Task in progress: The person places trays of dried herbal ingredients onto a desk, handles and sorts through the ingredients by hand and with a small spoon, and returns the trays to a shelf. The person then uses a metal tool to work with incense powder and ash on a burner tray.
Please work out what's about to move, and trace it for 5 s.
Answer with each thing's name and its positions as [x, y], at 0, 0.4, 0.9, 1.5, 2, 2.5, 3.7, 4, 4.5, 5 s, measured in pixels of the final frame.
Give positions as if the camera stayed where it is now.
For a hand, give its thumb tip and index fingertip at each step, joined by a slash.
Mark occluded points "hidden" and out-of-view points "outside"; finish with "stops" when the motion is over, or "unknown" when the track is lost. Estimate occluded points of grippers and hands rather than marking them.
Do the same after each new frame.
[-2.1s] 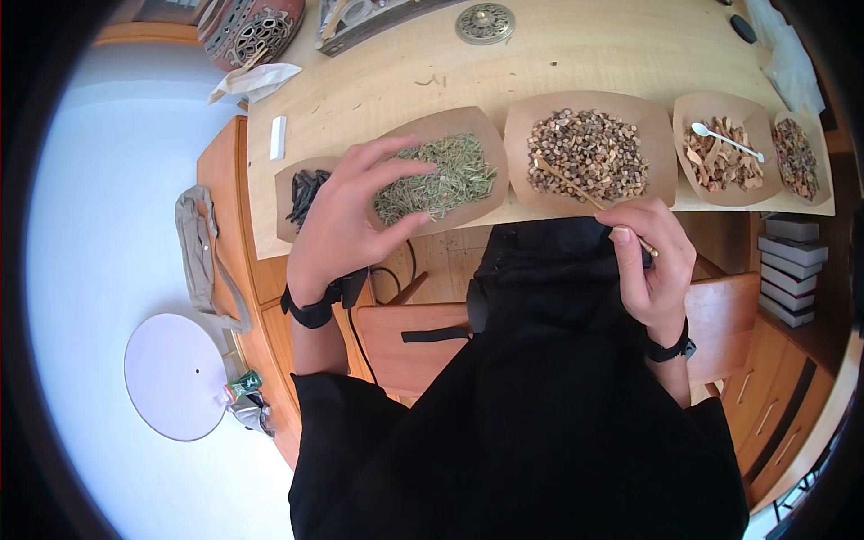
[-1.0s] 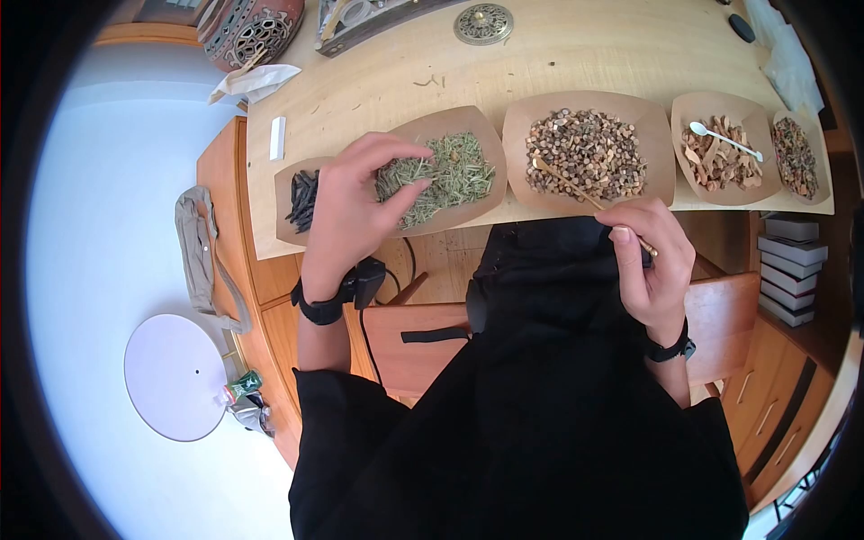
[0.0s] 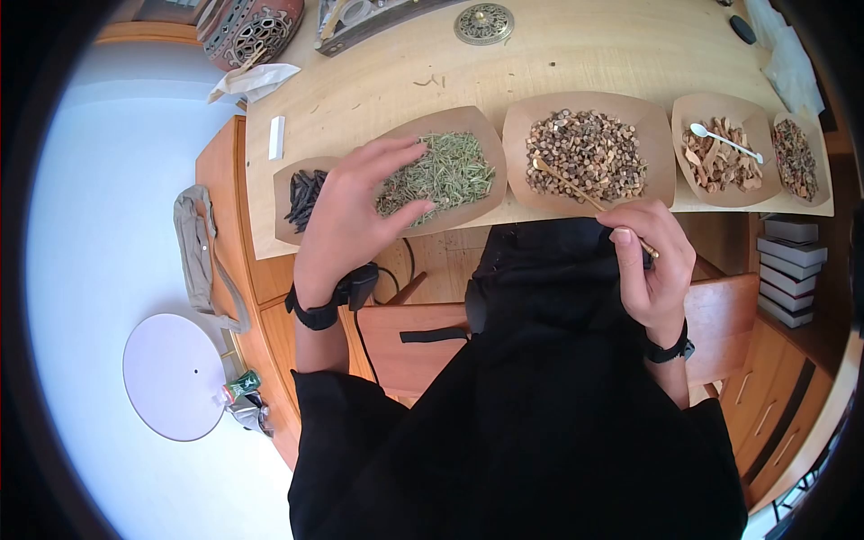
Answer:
left hand: [422, 199]/[424, 146] [413, 209]/[423, 149] [406, 200]/[416, 162] [407, 188]/[415, 156] [456, 196]/[458, 148] [459, 190]/[470, 154] [425, 175]/[433, 149] [420, 172]/[432, 147] [424, 170]/[428, 164] [423, 176]/[422, 169]

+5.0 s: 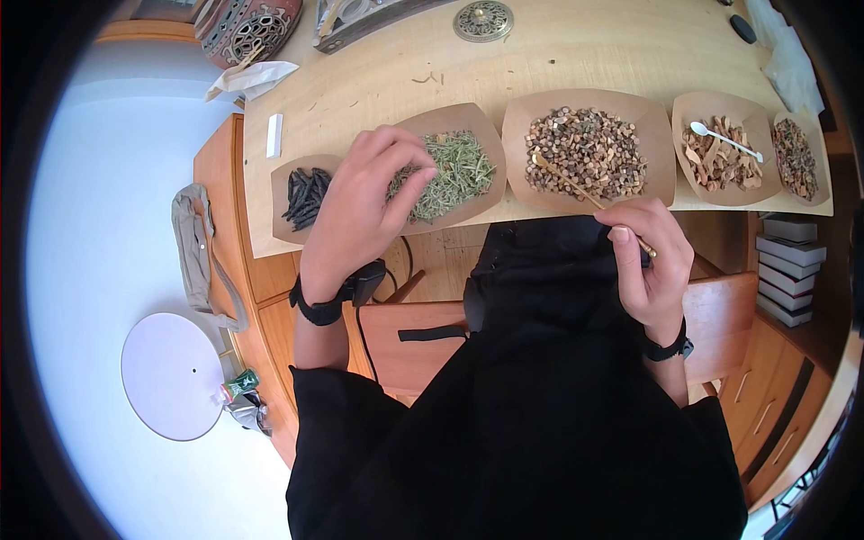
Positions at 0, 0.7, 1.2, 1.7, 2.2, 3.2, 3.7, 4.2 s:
long brass spoon: [594, 204] [595, 203] [595, 203] [597, 205] [601, 210] [624, 202] [626, 197] [637, 197]
left hand: [422, 173]/[420, 166] [437, 199]/[456, 156] [423, 195]/[445, 169] [418, 188]/[448, 157] [413, 183]/[447, 148] [443, 188]/[455, 158] [432, 175]/[444, 146] [423, 168]/[457, 136]
right hand: [614, 223]/[605, 214] [615, 223]/[607, 214] [614, 224]/[606, 215] [616, 226]/[608, 217] [621, 233]/[612, 222] [645, 229]/[635, 219] [647, 226]/[639, 215] [656, 224]/[647, 214]

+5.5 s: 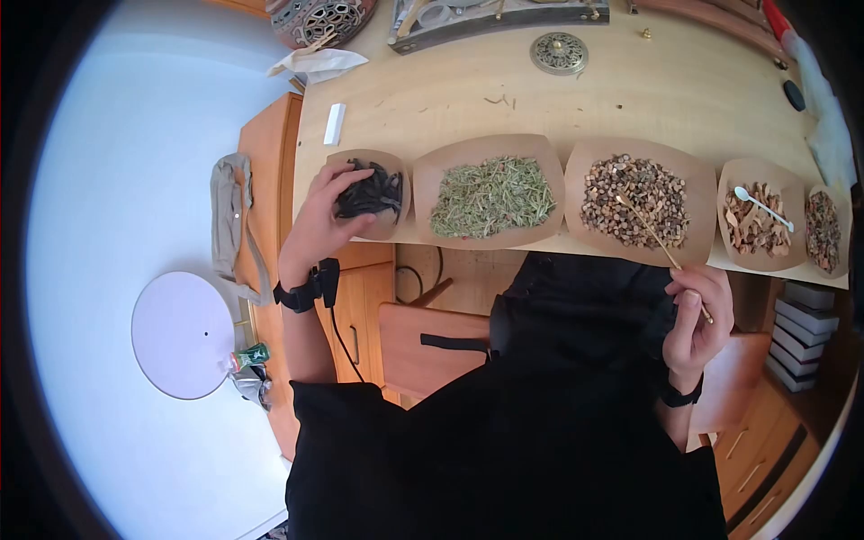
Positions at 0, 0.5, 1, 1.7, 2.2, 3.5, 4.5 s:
long brass spoon: [668, 254] [696, 253] [716, 253] [698, 223] [707, 225] [718, 246] [725, 243]
paper tray of green needle-like herbs: [490, 193] [490, 193] [490, 193] [455, 182] [453, 266] [486, 196] [491, 192]
left hand: [368, 215]/[369, 175] [380, 207]/[373, 173] [408, 229]/[419, 251] [392, 226]/[411, 252] [366, 300]/[375, 325] [415, 213]/[432, 241] [596, 272]/[604, 258]
right hand: [686, 285]/[675, 273] [712, 287]/[700, 271] [746, 297]/[728, 275] [732, 267]/[716, 249] [742, 287]/[727, 260] [745, 289]/[733, 267] [755, 281]/[736, 260]

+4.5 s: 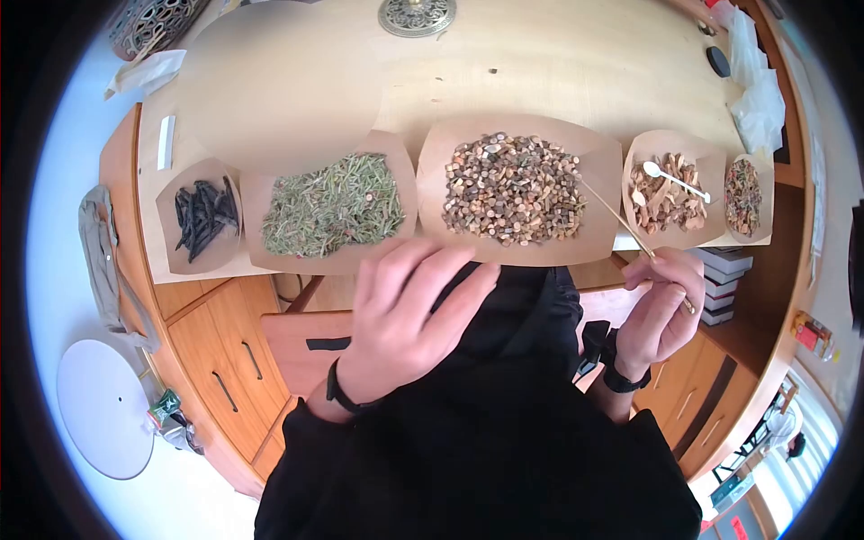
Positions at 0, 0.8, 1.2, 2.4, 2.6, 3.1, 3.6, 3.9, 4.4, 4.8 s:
long brass spoon: [637, 239] [582, 260] [618, 209] [617, 229] [576, 252] [575, 230] [556, 235] [576, 236] [589, 266] [622, 236]
left hand: [473, 284]/[480, 273] [477, 282]/[502, 259] [479, 283]/[499, 260] [483, 276]/[500, 260] [481, 278]/[500, 260] [479, 278]/[498, 261] [475, 277]/[486, 269] [471, 272]/[481, 266] [465, 260]/[475, 252] [473, 269]/[487, 256]
right hand: [678, 286]/[651, 256] [617, 286]/[598, 272] [658, 251]/[634, 231] [643, 274]/[628, 256] [607, 287]/[598, 267] [621, 274]/[604, 254] [579, 269]/[573, 249] [624, 281]/[607, 258] [634, 304]/[612, 287] [671, 268]/[642, 255]

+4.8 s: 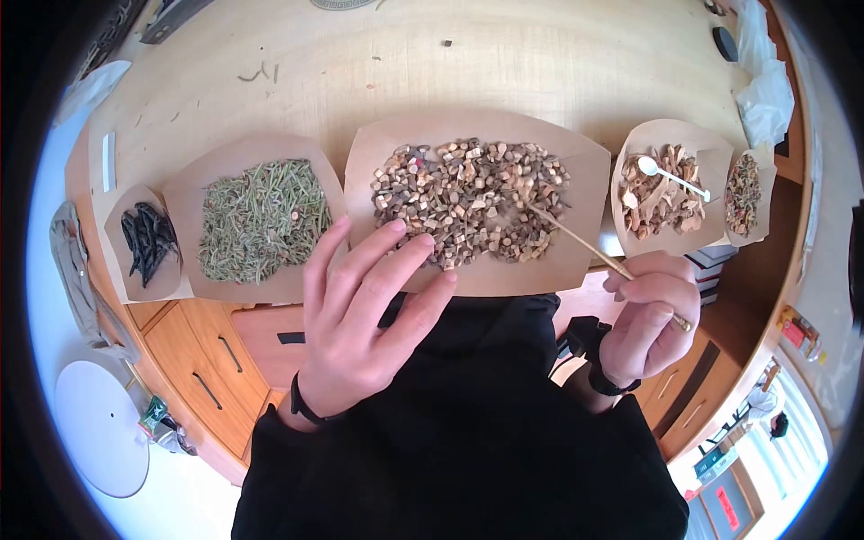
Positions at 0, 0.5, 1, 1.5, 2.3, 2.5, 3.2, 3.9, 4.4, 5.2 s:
long brass spoon: [607, 261] [693, 273] [739, 287] [733, 281] [701, 259] [712, 259] [769, 271] [769, 248] [776, 262] [765, 269]
left hand: [427, 290]/[441, 277] [455, 299]/[465, 286] [614, 274]/[642, 256] [609, 266]/[637, 251] [617, 263]/[648, 240] [617, 262]/[647, 248] [615, 276]/[644, 258] [615, 272]/[639, 262] stops
right hand: [665, 310]/[630, 282] [730, 349]/[703, 317] [746, 330]/[729, 305] [745, 328]/[725, 307] [730, 277]/[712, 272] [736, 290]/[719, 279] [761, 291]/[755, 273] [779, 281]/[771, 265] [777, 288]/[770, 270] [769, 297]/[759, 281]

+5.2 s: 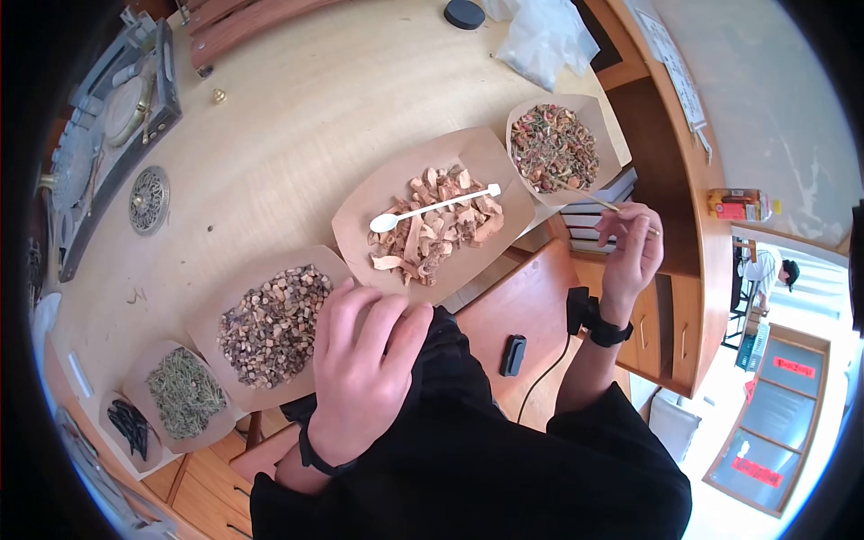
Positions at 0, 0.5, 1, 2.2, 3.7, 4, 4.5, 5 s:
long brass spoon: [605, 204] [608, 191] [631, 182] [306, 347] [295, 323] stops
paper tray of colourful mixed herbs and petals: [558, 148] [557, 149] [556, 151] [556, 151] [380, 330] [376, 479] outside [370, 489]
left hand: [403, 328]/[418, 308] [400, 332]/[416, 310] [398, 332]/[414, 313] [304, 396]/[294, 390] [308, 510]/[290, 369] outside/[362, 456] outside outside/[321, 489]
right hand: [646, 217]/[625, 211] [645, 215]/[624, 205] [658, 199]/[639, 188] [331, 371]/[315, 363] [525, 331]/[492, 285] [500, 514]/[442, 404] [565, 525]/[468, 480] [516, 478]/[446, 427]

